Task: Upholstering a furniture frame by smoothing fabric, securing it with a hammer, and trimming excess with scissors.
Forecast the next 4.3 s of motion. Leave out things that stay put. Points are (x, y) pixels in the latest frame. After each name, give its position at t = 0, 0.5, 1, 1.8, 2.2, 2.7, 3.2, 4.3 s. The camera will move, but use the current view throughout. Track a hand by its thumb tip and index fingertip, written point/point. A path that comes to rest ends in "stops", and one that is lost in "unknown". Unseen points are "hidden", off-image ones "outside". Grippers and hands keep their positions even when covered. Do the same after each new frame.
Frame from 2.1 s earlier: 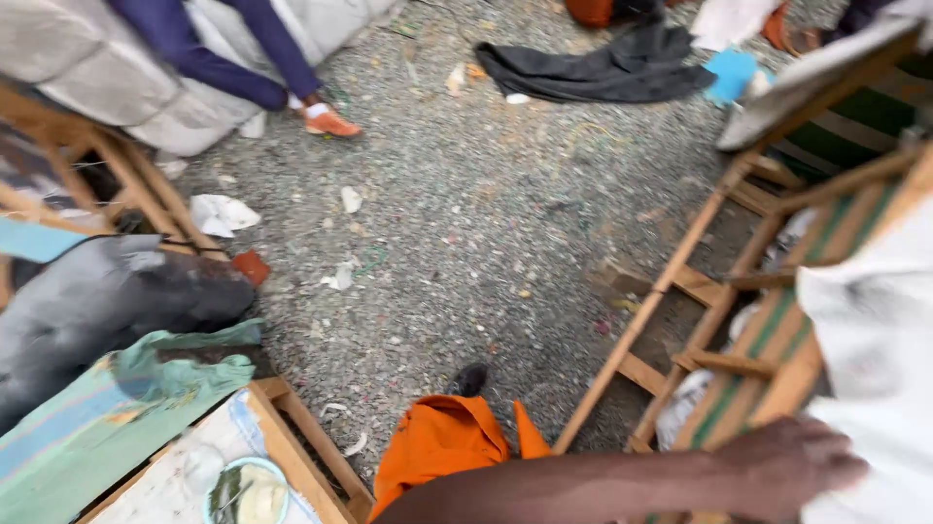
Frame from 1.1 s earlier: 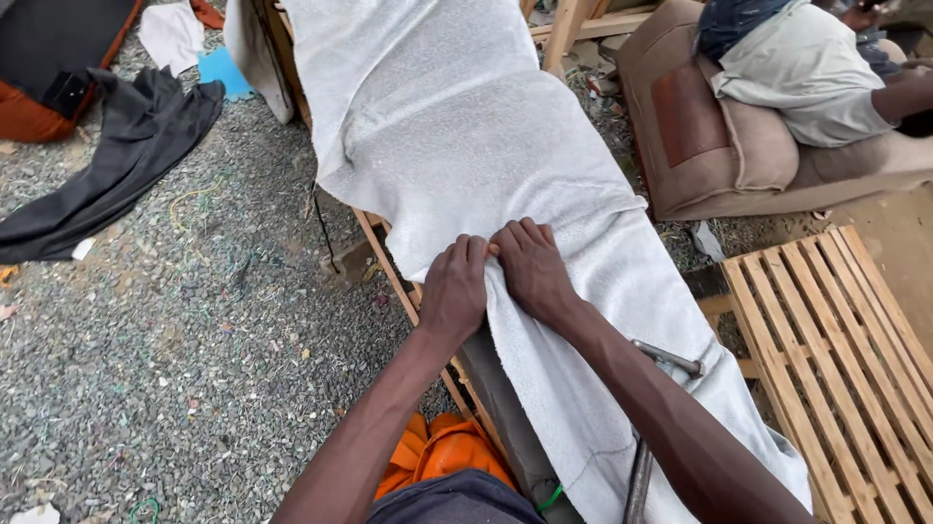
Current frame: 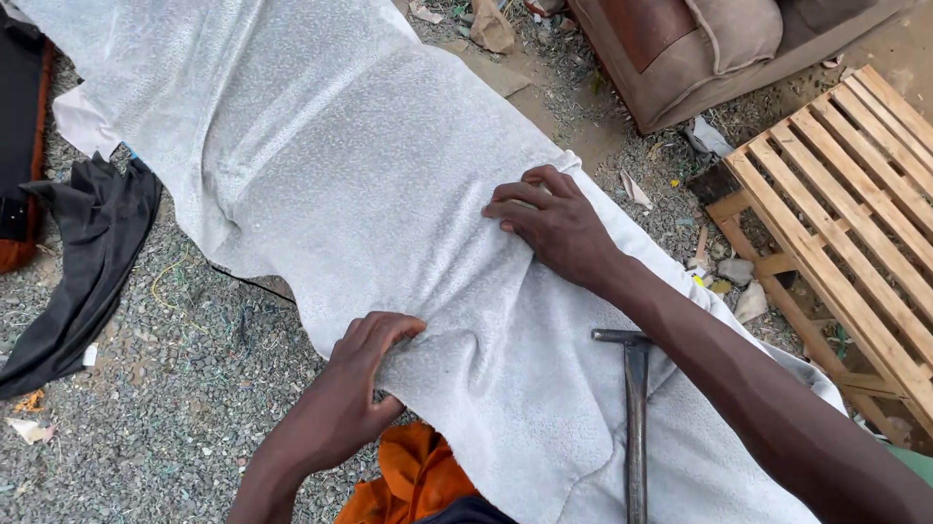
light grey upholstery fabric: (423, 247) (415, 222) (420, 188) (396, 171) (402, 182) (420, 201) (418, 202) (430, 209)
left hand: (390, 400)/(426, 332) (478, 234)/(461, 226) (488, 224)/(459, 236) (498, 215)/(472, 235) (503, 222)/(475, 241) stops
right hand: (498, 227)/(485, 216) (478, 205)/(486, 202) (544, 108)/(538, 97) (601, 10)/(618, 1) (530, 218)/(519, 193) (596, 84)/(613, 63) (600, 45)/(632, 35) (520, 224)/(506, 206)

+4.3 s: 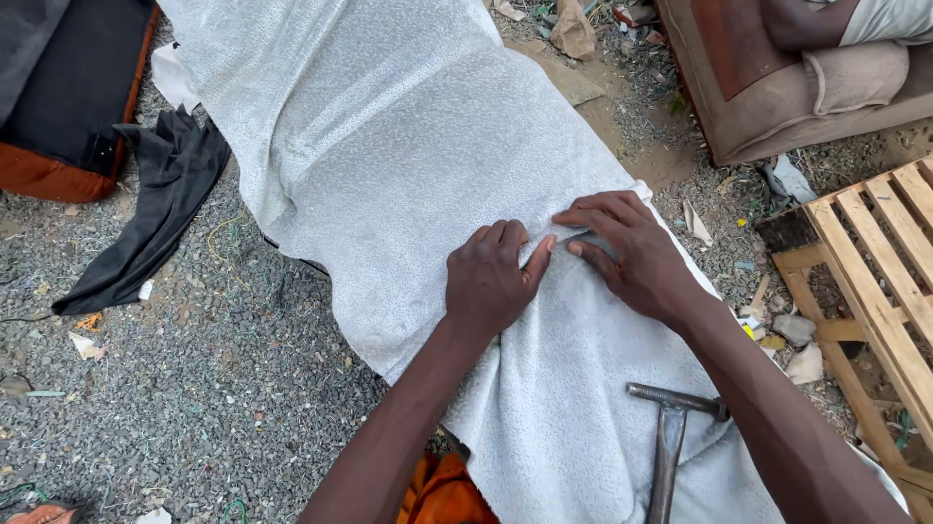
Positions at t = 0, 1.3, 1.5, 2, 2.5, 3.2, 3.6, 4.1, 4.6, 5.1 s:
light grey upholstery fabric: (474, 211) (492, 248) (496, 233) (472, 283) (468, 280) (475, 243) (455, 263) (440, 291) (431, 268) (482, 171)
left hand: (553, 239)/(519, 246) (523, 328)/(506, 294) (537, 317)/(514, 284) (443, 461)/(441, 401) (450, 452)/(460, 423) (488, 395)/(498, 386) (503, 429)/(489, 430) (468, 470)/(441, 475) (359, 417)/(354, 418) (579, 198)/(586, 176)
right hand: (566, 243)/(554, 222) (543, 291)/(550, 256) (538, 281)/(549, 241) (501, 317)/(538, 264) (470, 319)/(545, 255) (493, 309)/(552, 249) (688, 351)/(787, 295) (647, 485)/(658, 442) (691, 372)/(694, 353) (635, 232)/(620, 216)

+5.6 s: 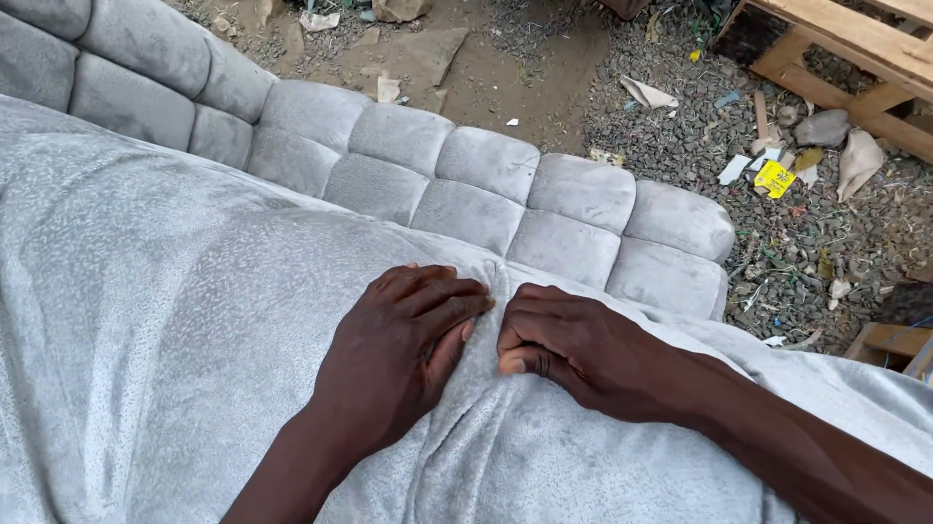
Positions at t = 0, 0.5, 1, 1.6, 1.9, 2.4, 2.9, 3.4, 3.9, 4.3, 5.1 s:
light grey upholstery fabric: (350, 364) (327, 360) (324, 393) (312, 388) (318, 381) (310, 367) (287, 427) outside (316, 488) (335, 515) (346, 490)
left hand: (476, 328)/(493, 305) (487, 356)/(486, 346) (492, 351)/(492, 346) (457, 403)/(469, 386) (460, 395)/(468, 383) (437, 367)/(445, 361) outside outside outside outside outside
right hand: (506, 358)/(514, 369) (514, 303)/(522, 313) (517, 296)/(490, 289) (488, 297)/(486, 306) (493, 295)/(480, 298) (452, 294)/(489, 309) (401, 510)/(398, 494) outside outside outside outside

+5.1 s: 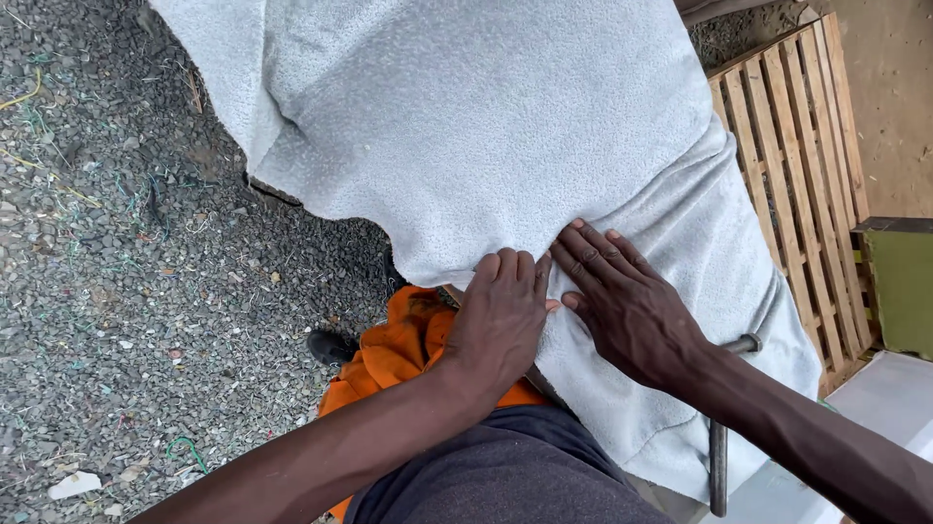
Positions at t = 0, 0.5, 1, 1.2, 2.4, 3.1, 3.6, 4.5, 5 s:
light grey upholstery fabric: (525, 189) (566, 203) (538, 141) (531, 150) (576, 216) (539, 167) (604, 168) stops
left hand: (560, 299)/(539, 263) (488, 329)/(517, 291) (501, 296)/(515, 281) (499, 293)/(509, 276) (458, 355)/(454, 352) (446, 349)/(447, 321) (521, 46)/outside (599, 227)/(619, 134) (593, 227)/(625, 134)
right hand: (564, 298)/(547, 243) (554, 312)/(532, 277) (555, 321)/(534, 272) (533, 316)/(520, 269) (517, 347)/(512, 343) (501, 361)/(488, 306) (666, 271)/(660, 266) (623, 249)/(626, 294) (644, 215)/(649, 211)

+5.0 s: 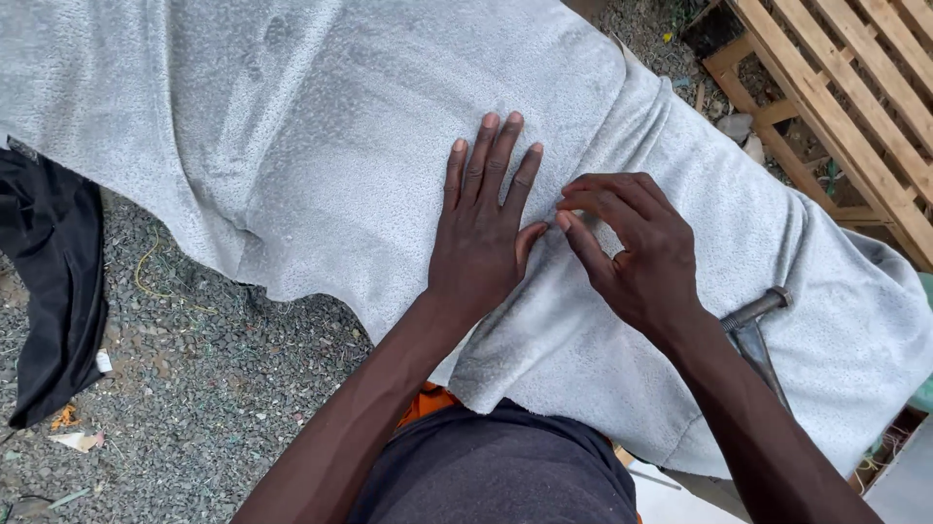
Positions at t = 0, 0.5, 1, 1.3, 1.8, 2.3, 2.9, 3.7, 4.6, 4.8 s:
light grey upholstery fabric: (423, 204) (430, 189) (495, 152) (425, 193) (420, 199) (470, 171) (439, 227) (416, 286) (378, 323) (378, 323)
metal T-shaped hammer: (755, 349) (755, 349) (755, 349) (755, 349) (755, 349) (755, 349) (755, 349) (755, 349) outside outside
thin black cord: hidden hidden hidden hidden hidden hidden hidden hidden (449, 407) (435, 438)
left hand: (548, 230)/(531, 136) (328, 5)/outside (462, 29)/outside (589, 180)/(611, 138) (567, 307)/(568, 258) (628, 216)/(601, 166) (601, 302)/(589, 246) (444, 371)/(416, 417) (447, 422)/(423, 442) (417, 464)/(397, 510)
right hand: (565, 211)/(569, 206) (619, 207)/(624, 182) (613, 200)/(619, 177) (611, 202)/(616, 187) (419, 29)/outside (622, 134)/(618, 118) (592, 182)/(612, 187) (549, 267)/(560, 261) (637, 482)/(632, 470) (455, 495)/(463, 489)

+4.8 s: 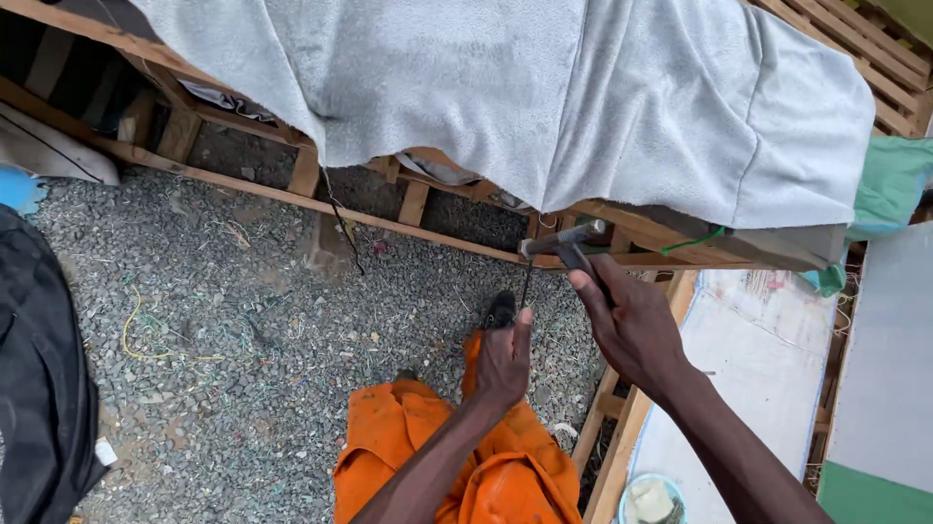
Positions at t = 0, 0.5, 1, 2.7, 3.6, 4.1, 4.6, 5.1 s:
metal T-shaped hammer: (590, 281) (613, 295) (589, 290) (503, 373) hidden hidden outside outside
thin black cord: (526, 281) (499, 210) (546, 210) (535, 268) (583, 442) outside outside outside
left hand: (518, 310)/(513, 361) (464, 211)/(454, 253) (543, 209)/(514, 273) outside (560, 442)/(534, 366) outside outside outside
right hand: (577, 274)/(578, 278) (570, 226)/(579, 267) (558, 234)/(564, 274) (525, 308)/(503, 329) unknown

